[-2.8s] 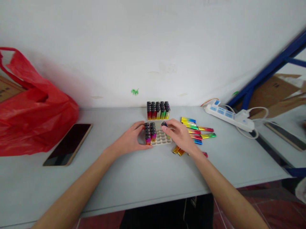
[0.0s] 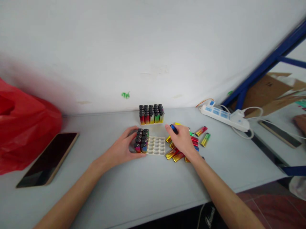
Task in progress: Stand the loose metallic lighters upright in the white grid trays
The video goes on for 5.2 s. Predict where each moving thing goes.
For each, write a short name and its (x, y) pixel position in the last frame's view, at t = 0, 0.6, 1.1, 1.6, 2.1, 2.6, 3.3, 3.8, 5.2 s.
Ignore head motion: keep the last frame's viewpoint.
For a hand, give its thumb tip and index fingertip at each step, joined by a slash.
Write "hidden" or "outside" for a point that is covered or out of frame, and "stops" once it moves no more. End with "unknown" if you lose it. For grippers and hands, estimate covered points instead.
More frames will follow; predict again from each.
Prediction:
blue and gold lighter: (175, 130) (174, 133) (165, 130) (156, 135) (155, 133) stops
green and gold lighter: (206, 139) (206, 139) (206, 139) (206, 139) (206, 139) (206, 139) (208, 136) hidden (163, 134)
right hand: (165, 125)/(175, 136) (164, 129)/(170, 138) (160, 130)/(160, 134) (155, 133)/(160, 139) (151, 134)/(154, 136) (181, 119)/(181, 121) (205, 136)/(207, 131) unknown

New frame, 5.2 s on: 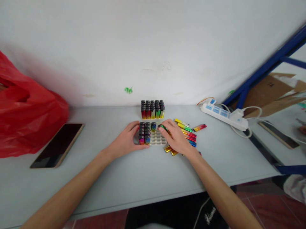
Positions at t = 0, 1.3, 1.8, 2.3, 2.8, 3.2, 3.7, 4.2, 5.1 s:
green and gold lighter: (162, 128) (153, 128) stops
silver and gold lighter: (182, 123) (182, 123) (189, 118) (176, 127) (170, 132) (172, 131) (173, 131) (167, 131) (153, 133)
right hand: (159, 128)/(161, 133) (186, 124)/(186, 124) (189, 115)/(191, 115) (174, 119)/(173, 124) (161, 130)/(174, 138) (166, 130)/(175, 136) (167, 131)/(175, 136) (163, 127)/(165, 134) (158, 133)/(161, 136)

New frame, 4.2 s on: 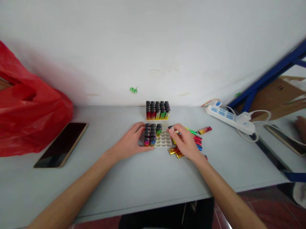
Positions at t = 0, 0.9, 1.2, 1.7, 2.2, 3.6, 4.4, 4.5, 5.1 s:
silver and gold lighter: (173, 133) (159, 132) stops
green and gold lighter: (192, 132) (192, 132) (192, 132) (190, 125) (183, 127) (181, 133) (170, 138) (164, 137) (159, 137)
right hand: (169, 129)/(170, 136) (163, 134)/(166, 137) (190, 126)/(188, 123) (188, 126)/(187, 125) (183, 121)/(181, 123) (173, 129)/(180, 139) (167, 132)/(176, 142) (164, 134)/(170, 143) (161, 134)/(165, 140)

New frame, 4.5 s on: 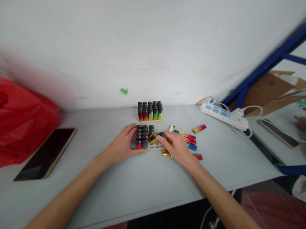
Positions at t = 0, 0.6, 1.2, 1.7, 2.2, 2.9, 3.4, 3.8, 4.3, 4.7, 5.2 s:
red and gold lighter: (200, 128) (200, 128) (199, 126) (185, 120) (171, 135) (171, 135) (171, 132) (159, 143) (151, 144) stops
right hand: (156, 136)/(164, 145) (154, 136)/(159, 141) (196, 126)/(195, 123) (181, 122)/(180, 119) (162, 132)/(172, 141) (164, 133)/(169, 139) (162, 130)/(165, 133) (156, 139)/(159, 143) (153, 145)/(154, 143) (160, 138)/(161, 139) (181, 124)/(182, 125)

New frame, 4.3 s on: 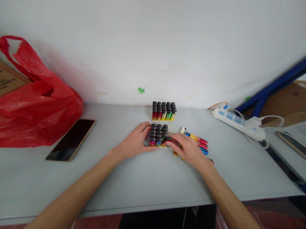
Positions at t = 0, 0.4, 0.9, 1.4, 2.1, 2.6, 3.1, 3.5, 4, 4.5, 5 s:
blue and gold lighter: (185, 139) (185, 139) (185, 139) (184, 138) (187, 131) (190, 130) (187, 136) (186, 135) (186, 130) (177, 131) (169, 132)
right hand: (166, 143)/(166, 141) (173, 137)/(174, 138) (195, 126)/(195, 127) (178, 143)/(188, 132) (185, 128)/(186, 125) (183, 127)/(183, 135) (179, 133)/(184, 142) (177, 132)/(184, 141) (179, 129)/(179, 132) (176, 131)/(178, 139) (168, 135)/(168, 135)

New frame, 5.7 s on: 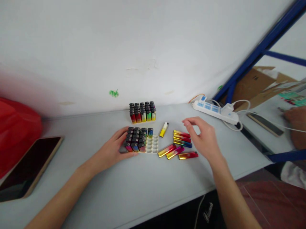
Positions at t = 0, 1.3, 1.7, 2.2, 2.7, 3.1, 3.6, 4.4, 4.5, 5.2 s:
red and gold lighter: (188, 155) (161, 126) (163, 131) (164, 132) (157, 134) (153, 136) (150, 136) stops
red and gold lighter: (182, 133) (182, 133) (182, 133) (182, 133) (182, 133) (182, 133) (182, 133) (180, 126) (179, 121) (163, 125)
right hand: (186, 122)/(182, 124) (151, 123)/(163, 133) (156, 130)/(163, 138) (156, 131)/(163, 138) (152, 132)/(156, 135) (150, 138)/(153, 136) (149, 141)/(157, 144) (179, 127)/(180, 128) (178, 122)/(179, 122) (158, 124)/(160, 129)

